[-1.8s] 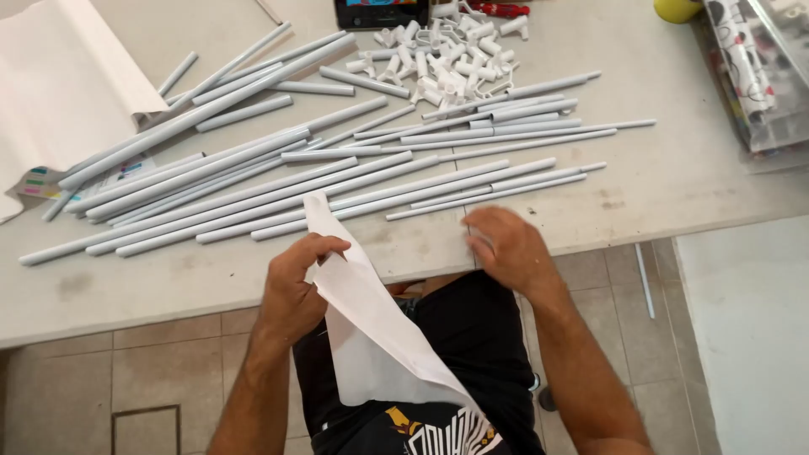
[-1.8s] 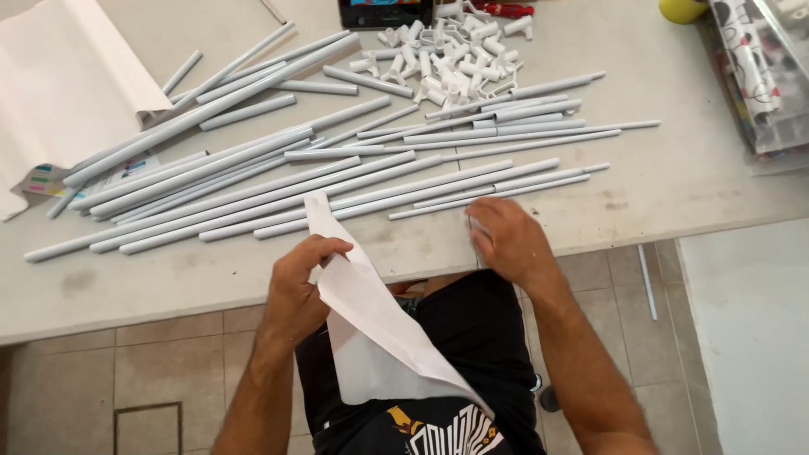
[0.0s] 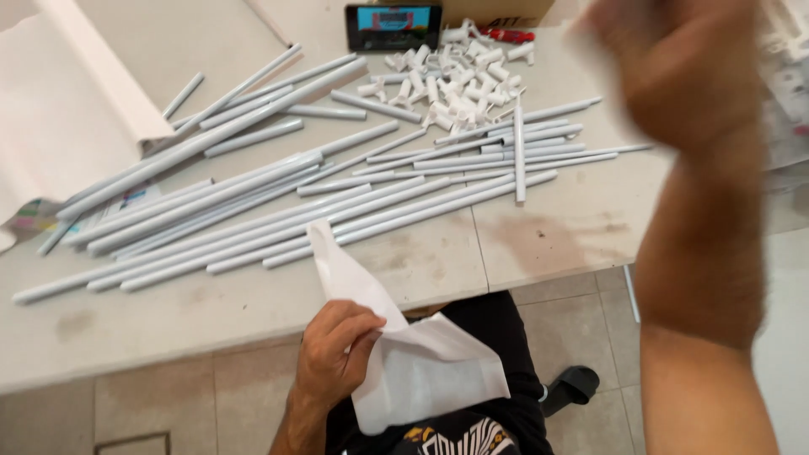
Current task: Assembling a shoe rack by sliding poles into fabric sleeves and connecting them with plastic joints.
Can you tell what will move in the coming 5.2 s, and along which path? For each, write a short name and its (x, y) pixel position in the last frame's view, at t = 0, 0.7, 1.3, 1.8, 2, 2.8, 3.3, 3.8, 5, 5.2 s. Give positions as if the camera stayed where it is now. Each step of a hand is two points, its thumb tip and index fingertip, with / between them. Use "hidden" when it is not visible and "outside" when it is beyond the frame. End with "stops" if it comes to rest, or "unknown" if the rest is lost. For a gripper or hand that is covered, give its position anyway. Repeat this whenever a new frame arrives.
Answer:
white fabric shelf panel: (411, 354) (348, 299) (332, 321) (335, 317) (324, 318) (433, 394) (391, 364) (415, 380) (389, 312) (369, 319)
thin white pole: hidden (594, 231) (606, 261) (570, 292) (511, 255) (600, 370) (526, 375) (574, 366) (500, 273) (493, 280)
thin white pole: hidden (591, 217) (605, 249) (565, 277) (517, 248) (628, 357) (531, 369) (566, 358) (513, 290) (510, 299)
short white tube: hidden (537, 173) (536, 207) stops
left hand: (375, 324)/(381, 323) (328, 291)/(334, 295) (307, 295)/(312, 289) (290, 267)/(291, 262) (273, 245)/(276, 248) (281, 338)/(264, 309) (297, 326)/(308, 305) (284, 299)/(279, 282) outside (474, 306)/(469, 263)
right hand: (594, 4)/outside (552, 196)/(560, 203) (553, 221)/(564, 227) (508, 262)/(511, 271) (495, 269)/(499, 280) (601, 389)/(536, 327) (512, 419)/(489, 355) (553, 425)/(502, 340) (481, 277)/(483, 280) (476, 284)/(484, 294)

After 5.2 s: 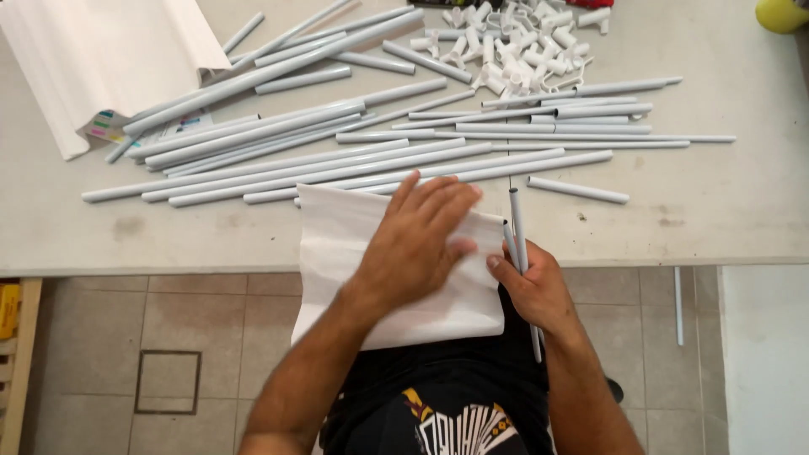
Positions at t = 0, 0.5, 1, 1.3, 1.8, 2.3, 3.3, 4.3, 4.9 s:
white fabric shelf panel: (379, 268) (389, 297) (389, 306) (387, 306) (379, 297) (349, 274) (316, 267) (330, 239) (384, 212)
thin white pole: (512, 250) (530, 245) (569, 277) (571, 273) (634, 267) (603, 265) (468, 234) (364, 206) (342, 120)
thin white pole: (526, 272) (550, 246) (548, 251) (544, 248) (563, 262) (569, 260) (659, 244) (541, 221) (496, 268)
left hand: (477, 256)/(481, 214) (442, 233)/(451, 215) (446, 249)/(457, 218) (450, 253)/(463, 219) (463, 247)/(465, 235) (457, 242)/(447, 236) (414, 221)/(413, 224) (472, 224)/(462, 221) (433, 114)/(433, 126)
right hand: (493, 252)/(500, 264) (533, 247)/(519, 256) (522, 250)/(519, 253) (522, 249)/(517, 250) (520, 255)/(519, 246) (528, 258)/(522, 241) (613, 248)/(616, 232) (510, 232)/(514, 228) (469, 266)/(464, 267)

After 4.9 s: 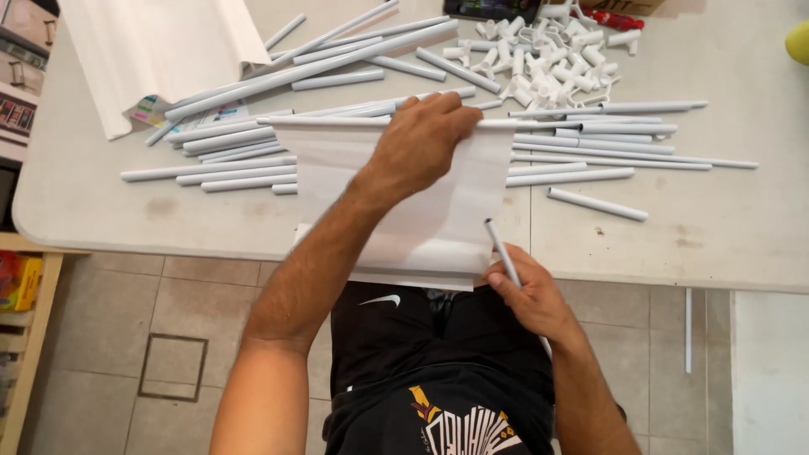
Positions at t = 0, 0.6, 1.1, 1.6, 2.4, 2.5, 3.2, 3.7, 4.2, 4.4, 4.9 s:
white fabric shelf panel: (411, 215) (389, 197) (386, 185) stops
thin white pole: (386, 123) (387, 84) (377, 96) stops
thin white pole: (516, 278) (500, 301) (518, 291) (530, 274) (532, 283) (529, 286) (571, 308) (574, 309) (596, 309) (625, 304) (601, 291)
left hand: (467, 124)/(465, 136) (428, 86)/(454, 72) (471, 291)/(469, 268) (449, 249)/(460, 240) (448, 266)/(452, 270) (447, 268)/(449, 274) (447, 259)/(455, 257) (449, 258)/(458, 255) (461, 266)/(466, 261) (470, 276)/(465, 272) (487, 282)/(480, 278)
right hand: (490, 273)/(483, 275) (475, 301)/(466, 292) (505, 269)/(487, 264) (529, 269)/(508, 257) (511, 281)/(503, 270) (508, 281)/(500, 271) (539, 282)/(532, 292) (535, 281)/(527, 288) (532, 288)/(532, 287) (535, 282)/(536, 281) (505, 282)/(502, 263)

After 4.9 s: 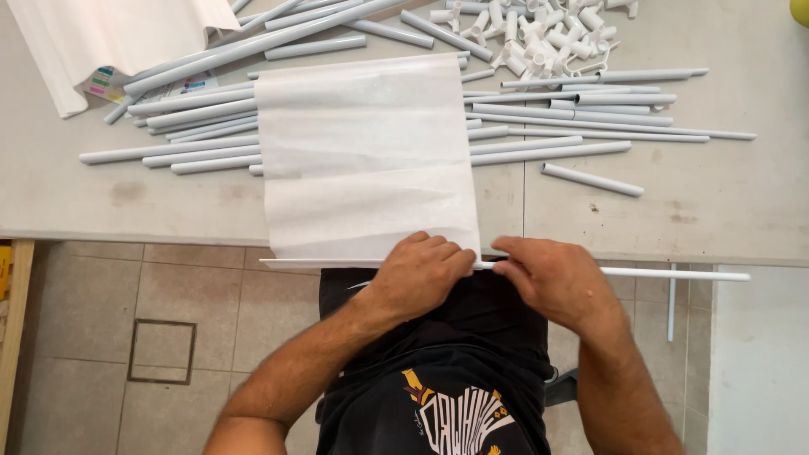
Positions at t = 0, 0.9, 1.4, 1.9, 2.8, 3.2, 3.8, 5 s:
thin white pole: (594, 270) (400, 249) (385, 258) (395, 272) (395, 260) (392, 252) (383, 249) (370, 241)
white plastic joint: hidden hidden hidden hidden (542, 86) (540, 211) (536, 233) (536, 239)
left hand: (477, 263)/(469, 259) (457, 251)/(450, 253) (463, 259)/(456, 266) (451, 269)/(455, 273) (443, 256)/(456, 255) (460, 244)/(465, 232) (465, 243)/(464, 240) (459, 241)/(463, 235)
right hand: (496, 263)/(492, 243) (541, 242)/(551, 231) (469, 256)/(473, 246) (505, 262)/(505, 240) (542, 83)/(556, 79) (529, 210)/(541, 196) (518, 240)/(531, 201) (516, 242)/(516, 222)

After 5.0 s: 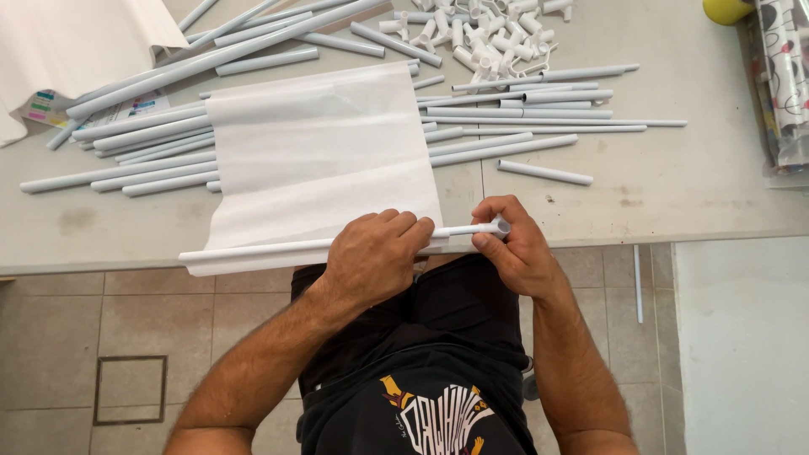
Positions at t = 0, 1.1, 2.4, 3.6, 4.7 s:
white fabric shelf panel: (322, 164) (323, 161) (321, 172) (334, 207) (345, 192)
thin white pole: (310, 78) (310, 78) (310, 78) (310, 78) (323, 98)
thin white pole: (335, 244) (327, 252) (333, 231) (338, 315) (364, 309)
white plastic joint: (497, 227) (489, 232) (463, 244) (460, 302) hidden
white plastic joint: hidden hidden (503, 56) (514, 202) (521, 243)
left hand: (422, 235)/(427, 230) (424, 242)/(426, 236) (407, 246)/(416, 249) (403, 312)/(418, 310) (378, 96)/(385, 91)
right hand: (479, 232)/(476, 213) (468, 230)/(469, 217) (504, 66)/(498, 43) (513, 190)/(512, 168) (506, 243)/(532, 248)

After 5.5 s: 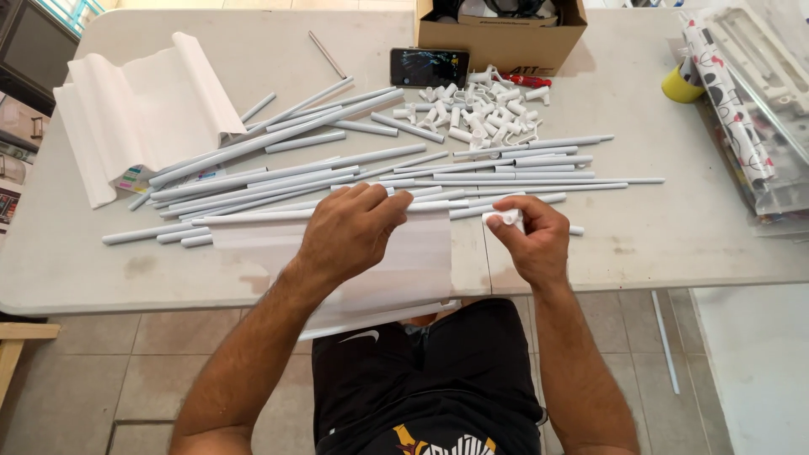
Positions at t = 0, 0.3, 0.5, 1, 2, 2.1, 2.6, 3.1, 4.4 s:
white fabric shelf panel: (373, 272) (383, 272) (383, 272) (382, 278) (369, 278) (367, 273) (378, 263) (321, 196) (413, 213)
thin white pole: (329, 214) (334, 215) (340, 220) (335, 227) (333, 243) (330, 236) (219, 254) (245, 37) (308, 232)
thin white pole: (373, 321) (373, 321) (373, 321) (373, 321) (373, 321) (373, 321) (373, 321) (407, 300) (517, 187)
white plastic joint: (449, 305) (449, 305) (449, 305) (449, 305) (449, 305) (449, 305) (449, 305) (508, 251) (501, 102)
white plastic joint: (506, 220) (504, 217) (497, 223) (495, 219) (495, 239) (501, 233) (472, 188) outside (287, 116)
left hand: (404, 213)/(409, 205) (413, 218)/(416, 209) (413, 219)/(417, 208) (410, 224)/(417, 218) (404, 237)/(419, 231) (414, 231)/(424, 225) (369, 220)/(360, 201) (253, 66)/(245, 46) (303, 177)/(303, 166)
right hand: (489, 218)/(498, 205) (499, 204)/(499, 202) (481, 209)/(489, 203) (470, 221)/(475, 194) (468, 236)/(468, 218) (468, 238)/(485, 201) (466, 337)/(461, 279) (416, 313)/(402, 280) (519, 170)/(525, 147)

